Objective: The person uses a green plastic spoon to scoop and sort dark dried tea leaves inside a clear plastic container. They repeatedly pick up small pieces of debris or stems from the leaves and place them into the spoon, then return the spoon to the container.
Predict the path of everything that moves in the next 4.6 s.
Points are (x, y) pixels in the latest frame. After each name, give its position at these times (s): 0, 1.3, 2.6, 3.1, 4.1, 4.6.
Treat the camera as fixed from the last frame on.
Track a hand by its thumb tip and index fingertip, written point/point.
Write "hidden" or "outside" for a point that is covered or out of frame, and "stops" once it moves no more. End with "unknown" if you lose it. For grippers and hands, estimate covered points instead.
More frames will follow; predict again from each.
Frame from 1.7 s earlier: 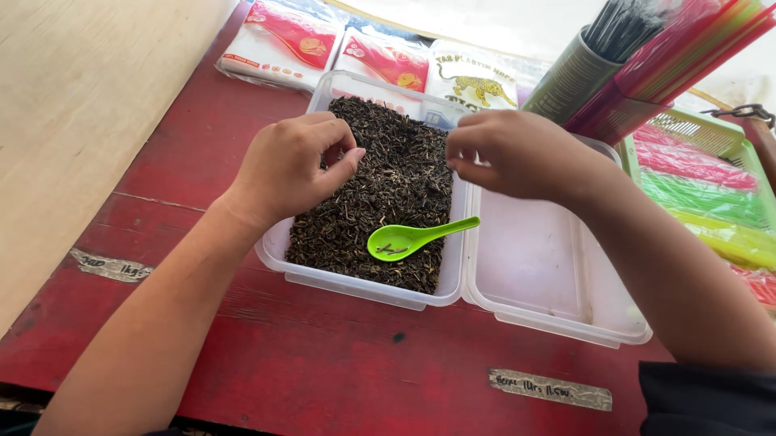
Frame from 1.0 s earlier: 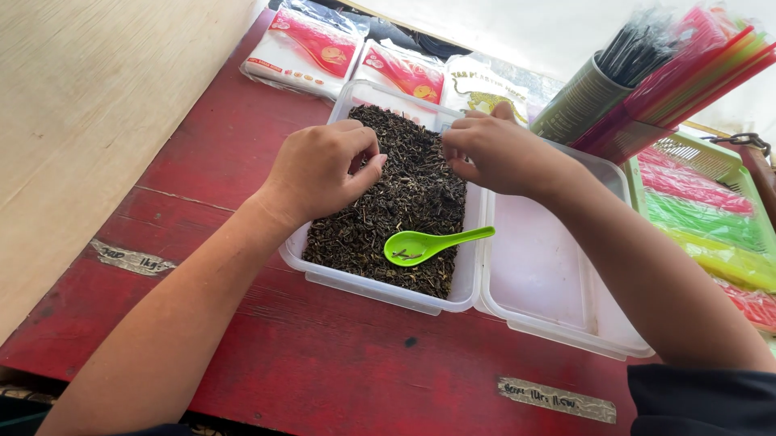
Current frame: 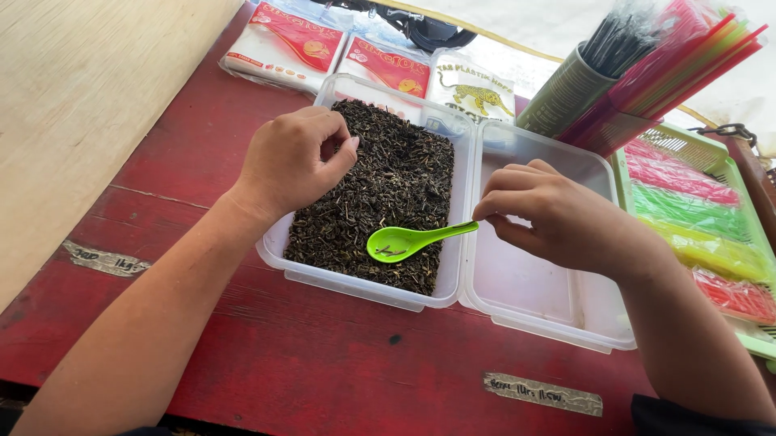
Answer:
thin dried tea stem: (478, 220) (388, 248) hidden hidden hidden hidden
short dried tea stem: hidden hidden (456, 176) (472, 215) (470, 224) (374, 248)
right hand: (488, 224)/(476, 225) (384, 156)/(392, 155) (467, 177)/(463, 172) (482, 215)/(469, 217) (477, 232)/(478, 233) (390, 261)/(386, 248)

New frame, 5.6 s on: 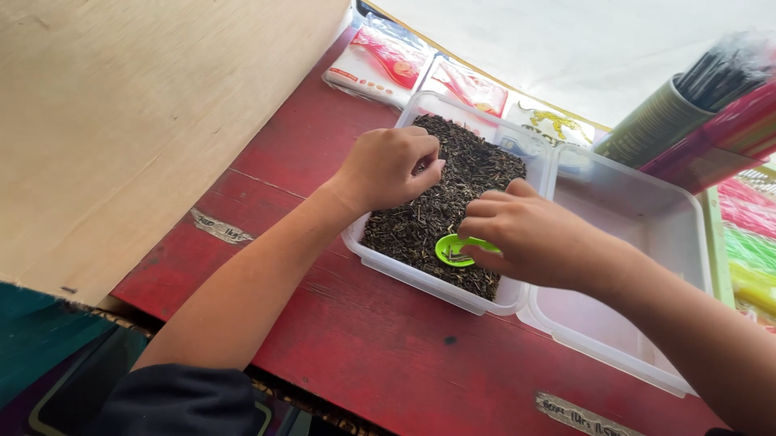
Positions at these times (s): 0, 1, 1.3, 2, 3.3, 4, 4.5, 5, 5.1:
small pale tea stem: hidden hidden hidden hidden hidden (545, 246) (538, 256) stops
right hand: (465, 256)/(475, 248) (464, 184)/(466, 184) (467, 182)/(469, 184) (481, 187)/(490, 180) (571, 246)/(564, 245) (557, 246)/(553, 249) (553, 244)/(551, 250) (548, 257)/(540, 256) (542, 258)/(536, 258)

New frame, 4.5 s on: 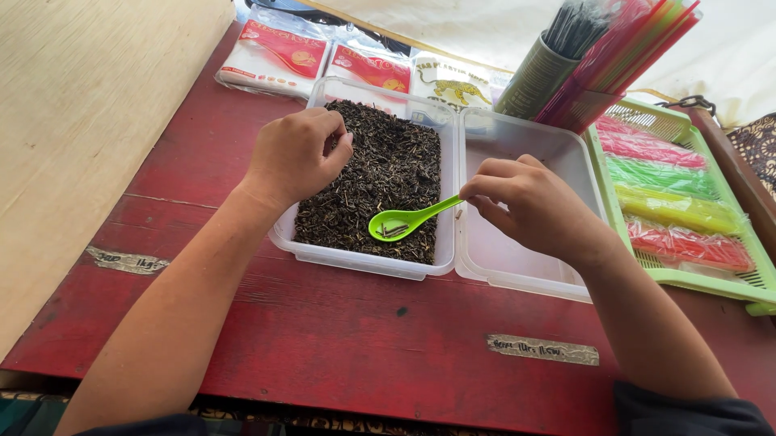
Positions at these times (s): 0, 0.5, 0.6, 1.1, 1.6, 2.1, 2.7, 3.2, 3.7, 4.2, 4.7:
right hand: (470, 198)/(469, 204) (468, 211)/(461, 212) (464, 213)/(459, 215) (459, 206)/(462, 201) (469, 189)/(472, 190) (464, 193)/(462, 195) (468, 151)/(472, 147) (415, 151)/(413, 147) (428, 138)/(430, 135) (430, 148)/(431, 145) (425, 155)/(422, 154)

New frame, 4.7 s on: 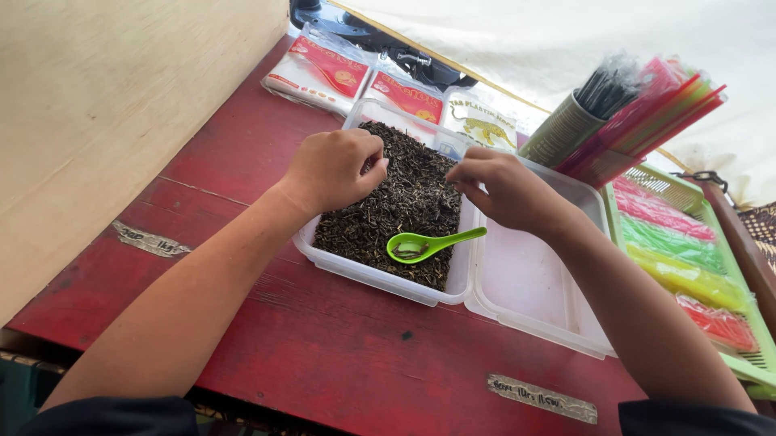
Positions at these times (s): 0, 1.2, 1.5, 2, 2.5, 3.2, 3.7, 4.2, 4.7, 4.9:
dark dried tea stem: (449, 183) (506, 220) (485, 225) (488, 223) (495, 225) hidden hidden hidden hidden hidden
thin dried tea stem: hidden hidden hidden hidden hidden hidden hidden hidden (501, 192) (530, 215)
right hand: (455, 185)/(453, 183) (517, 221)/(507, 221) (495, 228)/(484, 228) (496, 227)/(485, 224) (501, 232)/(495, 229) (481, 192)/(482, 191) (428, 174)/(431, 173) (430, 172)/(434, 169) (511, 200)/(519, 196) (543, 225)/(545, 221)

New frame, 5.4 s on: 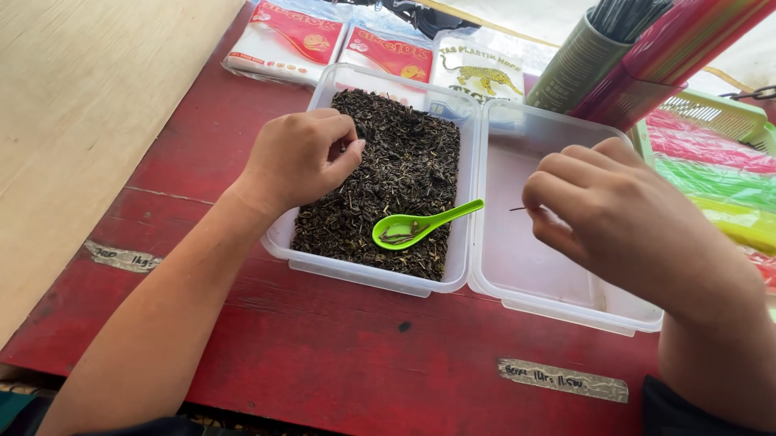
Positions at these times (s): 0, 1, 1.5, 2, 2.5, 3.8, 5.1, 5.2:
right hand: (529, 213)/(546, 215) (491, 202)/(493, 206) (482, 194)/(495, 189) (453, 166)/(445, 159) (443, 171)/(450, 167) (476, 196)/(481, 197) (441, 206)/(444, 204) (425, 203)/(433, 201)

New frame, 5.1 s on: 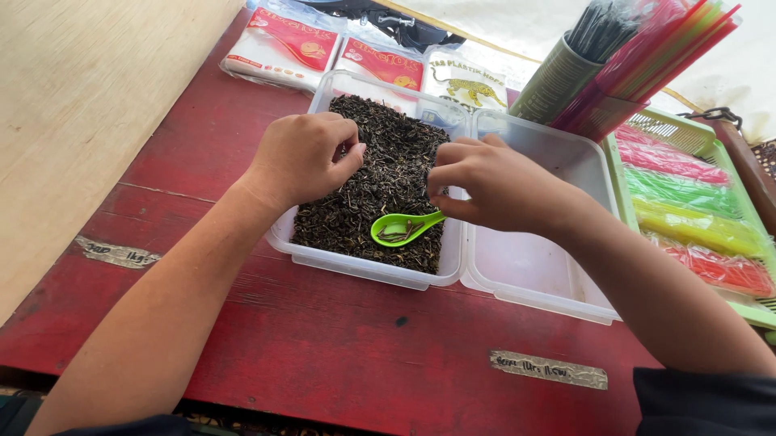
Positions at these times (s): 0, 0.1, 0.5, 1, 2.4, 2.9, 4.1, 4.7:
right hand: (439, 203)/(441, 201) (423, 201)/(430, 199) (418, 204)/(427, 198) (420, 206)/(424, 201) (435, 172)/(436, 178) (440, 177)/(441, 175) (480, 198)/(478, 204) (481, 205)/(483, 207)

